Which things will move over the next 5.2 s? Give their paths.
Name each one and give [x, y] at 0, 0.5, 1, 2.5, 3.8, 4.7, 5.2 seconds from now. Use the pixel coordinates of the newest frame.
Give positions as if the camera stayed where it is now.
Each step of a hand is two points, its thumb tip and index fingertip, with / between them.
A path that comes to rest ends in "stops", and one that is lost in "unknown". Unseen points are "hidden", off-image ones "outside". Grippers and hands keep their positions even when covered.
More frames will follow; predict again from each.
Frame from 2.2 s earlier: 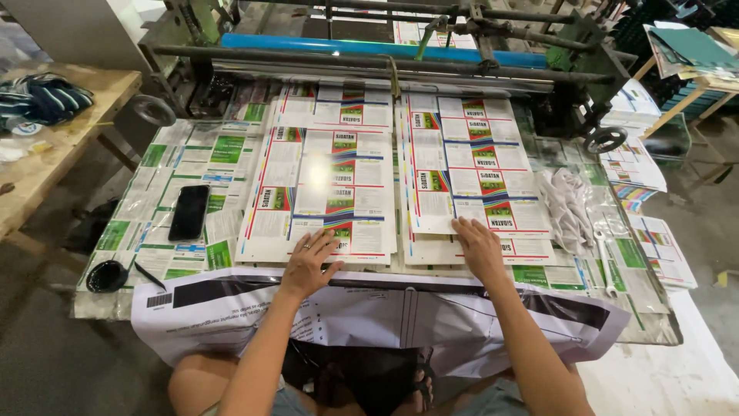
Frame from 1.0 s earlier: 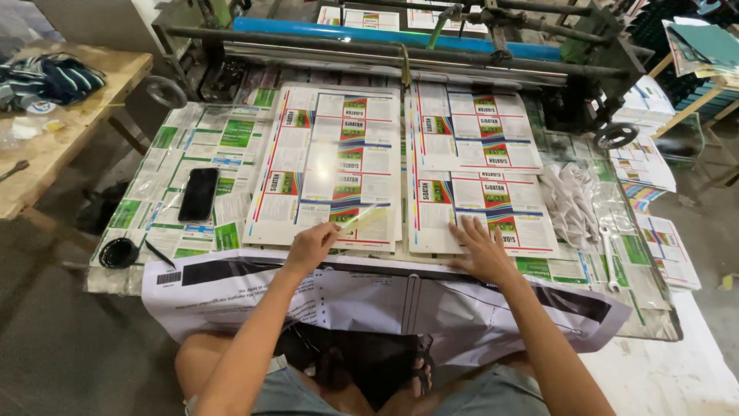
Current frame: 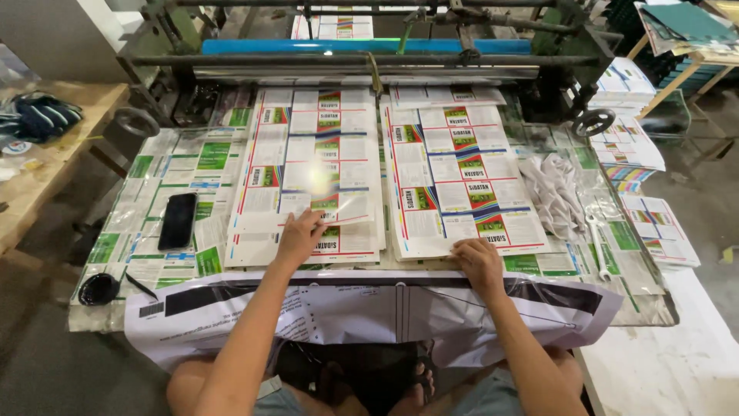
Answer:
printed label sheet: [460, 173] [422, 151] [428, 168] [443, 148] [445, 112] hidden hidden
printed label sheet: hidden hidden hidden [437, 235] [457, 179] [452, 164] [449, 167]
printed label sheet: [312, 156] [312, 143] [313, 125] hidden hidden hidden hidden
printed label sheet: [329, 245] [329, 245] [329, 245] [303, 180] [308, 182] [308, 147] [311, 130]
left hand: [324, 229]/[324, 215] [329, 204]/[328, 194] [338, 234]/[331, 213] [318, 261]/[315, 252] [320, 251]/[323, 244] [325, 211]/[326, 208] [330, 205]/[325, 189]
right hand: [453, 256]/[456, 253] [447, 250]/[448, 246] [450, 247]/[442, 236] [443, 215]/[438, 202] [445, 254]/[441, 244] [454, 248]/[452, 238] [456, 248]/[452, 232]

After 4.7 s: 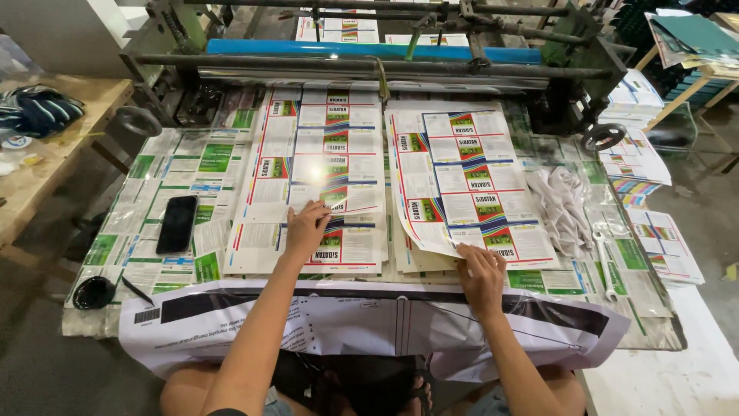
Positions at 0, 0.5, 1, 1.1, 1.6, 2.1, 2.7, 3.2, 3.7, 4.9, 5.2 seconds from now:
printed label sheet: [464, 176] [462, 179] [466, 190] [463, 182] [457, 172] [448, 150] [458, 141] [458, 141] [458, 141] hidden hidden
printed label sheet: hidden hidden hidden hidden hidden [434, 246] [434, 246] [483, 232] [470, 204] [454, 202] [452, 209]
printed label sheet: [314, 153] [318, 134] [313, 124] [313, 124] [313, 124] hidden hidden hidden hidden hidden hidden
printed label sheet: [323, 246] [323, 246] [323, 246] [323, 246] [323, 246] [293, 190] [307, 200] [321, 195] [320, 166] [314, 133] [314, 133]
left hand: [329, 217]/[330, 213] [334, 210]/[330, 193] [332, 274]/[325, 248] [332, 273]/[325, 246] [328, 269]/[324, 256] [320, 267]/[318, 263] [321, 265]/[323, 256] [325, 262]/[328, 254] [325, 230]/[328, 222] [331, 279]/[323, 252] [330, 276]/[323, 251]
right hand: [461, 260]/[459, 249] [463, 260]/[460, 243] [457, 260]/[453, 242] [459, 260]/[454, 241] [454, 239]/[451, 223] [451, 212]/[446, 198] [441, 269]/[446, 238] [456, 267]/[452, 251] [462, 261]/[459, 249] [471, 252]/[460, 242] [459, 266]/[456, 247]

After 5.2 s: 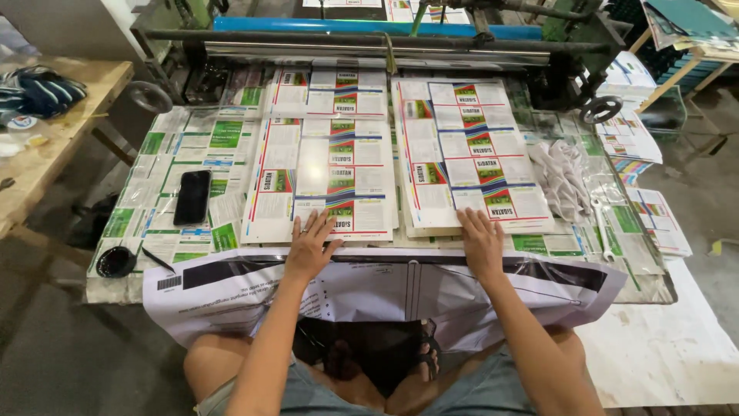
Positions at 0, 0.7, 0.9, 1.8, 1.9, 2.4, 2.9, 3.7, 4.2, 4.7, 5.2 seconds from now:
printed label sheet: [468, 150] [468, 121] [464, 116] [472, 89] [472, 89] [472, 89] hidden hidden hidden hidden hidden
printed label sheet: hidden [447, 213] [447, 213] [447, 213] [447, 213] [474, 153] [470, 146] [468, 141] [468, 148] [470, 148] [466, 128]
printed label sheet: [321, 171] [324, 154] [326, 154] [329, 150] [328, 149] [333, 137] [335, 117] [336, 86] [336, 86] [336, 86] hidden
left hand: [341, 241]/[334, 218] [328, 230]/[326, 228] [327, 229]/[325, 226] [319, 208]/[316, 209] [326, 218]/[326, 215] [332, 211]/[331, 200] [334, 187]/[334, 174] [350, 196]/[345, 180] [351, 244]/[339, 216] [351, 240]/[339, 216] [349, 239]/[346, 225]
right hand: [464, 229]/[460, 211] [457, 197]/[454, 181] [456, 187]/[453, 173] [451, 233]/[462, 203] [451, 234]/[461, 203] [458, 228]/[460, 211] [466, 224]/[463, 220] [460, 227]/[459, 221] [483, 201]/[483, 195] [466, 216]/[466, 213] [461, 204]/[447, 193]

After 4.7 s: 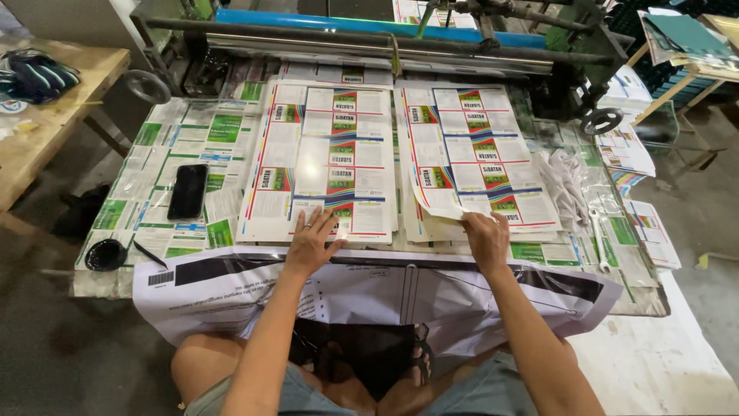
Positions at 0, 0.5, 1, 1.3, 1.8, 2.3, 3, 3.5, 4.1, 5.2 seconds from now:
printed label sheet: [473, 154] [470, 134] [467, 113] [475, 103] [475, 103] [475, 103] hidden hidden hidden hidden
printed label sheet: hidden [444, 214] [444, 214] [444, 214] [444, 214] [481, 165] [483, 153] [480, 147] [481, 145] [474, 135]
printed label sheet: [323, 159] [323, 159] [323, 159] [323, 159] [329, 163] [334, 158] [337, 145] [338, 117] [337, 105] [338, 72]
left hand: [346, 242]/[335, 217] [344, 242]/[341, 227] [345, 244]/[339, 224] [341, 246]/[339, 229] [339, 238]/[339, 229] [333, 212]/[330, 212] [336, 229]/[335, 218] [341, 194]/[342, 182] [344, 177]/[344, 171] [338, 238]/[338, 232]
right hand: [463, 221]/[464, 219] [458, 209]/[445, 197] [450, 186]/[441, 175] [449, 195]/[446, 178] [462, 243]/[458, 220] [465, 233]/[462, 224] [466, 233]/[463, 217] [464, 233]/[462, 215] [464, 232]/[462, 214] [455, 212]/[455, 195]

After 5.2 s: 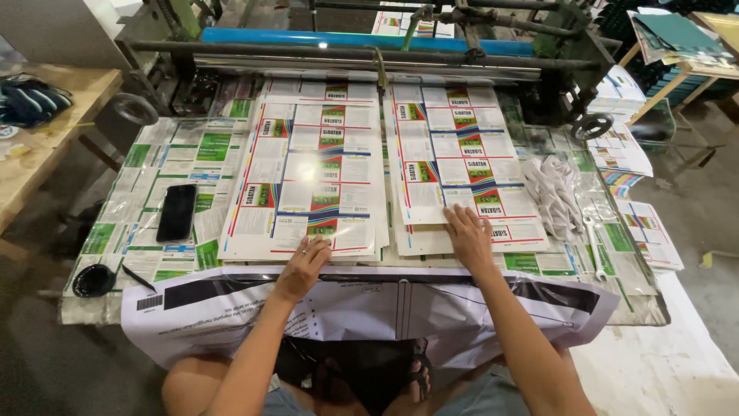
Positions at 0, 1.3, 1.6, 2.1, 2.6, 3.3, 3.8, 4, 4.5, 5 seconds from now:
printed label sheet: [457, 150] [466, 110] [466, 110] [466, 110] hidden hidden hidden hidden hidden hidden
printed label sheet: [433, 238] [433, 238] [433, 238] [464, 172] [461, 172] [462, 167] [460, 164] [459, 167] [460, 164] [457, 145]
printed label sheet: [306, 177] [306, 177] [306, 177] [315, 172] [308, 174] [312, 144] [313, 128] [313, 120] [318, 100] [318, 100]
crumpled white rag: [555, 196] [553, 185] [577, 207] stops
left hand: [327, 258]/[327, 251] [331, 258]/[331, 246] [326, 254]/[328, 247] [327, 241]/[323, 240] [325, 249]/[325, 242] [328, 210]/[332, 200] [331, 191]/[334, 177] [334, 205]/[335, 192] [337, 261]/[325, 232] [336, 263]/[329, 242]
right hand: [446, 225]/[446, 208] [532, 214]/[544, 200] [514, 215]/[538, 199] [464, 248]/[455, 231] [460, 252]/[457, 239] [458, 250]/[455, 235] [457, 249]/[455, 233] [457, 249]/[454, 233] [453, 244]/[449, 228] [447, 218]/[442, 203]

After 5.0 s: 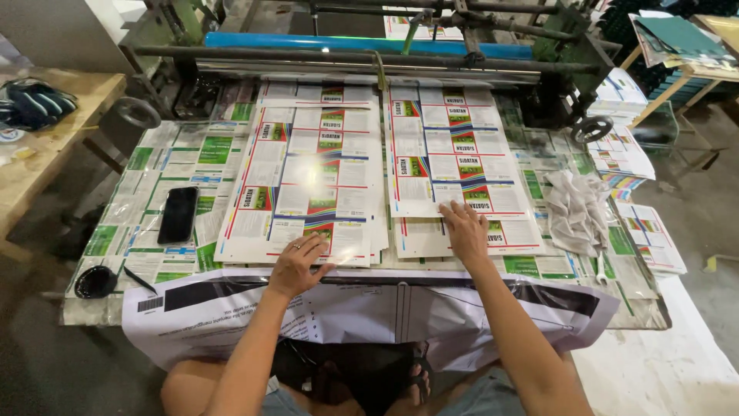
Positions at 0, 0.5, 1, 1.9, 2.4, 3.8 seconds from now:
printed label sheet: [455, 147] [454, 136] [450, 123] hidden hidden hidden
printed label sheet: [430, 237] [430, 237] [430, 237] [462, 178] stops
printed label sheet: [303, 181] [309, 160] [301, 182] [300, 186] [305, 145] [314, 113]
left hand: [333, 265]/[326, 244] [332, 260]/[327, 243] [323, 257]/[324, 253] [325, 254]/[321, 239] [328, 216]/[326, 213] [329, 272]/[320, 243]
right hand: [446, 220]/[441, 205] [448, 196]/[442, 183] [447, 262]/[444, 234] [458, 253]/[461, 239] [456, 251]/[454, 238] [465, 233]/[460, 221]

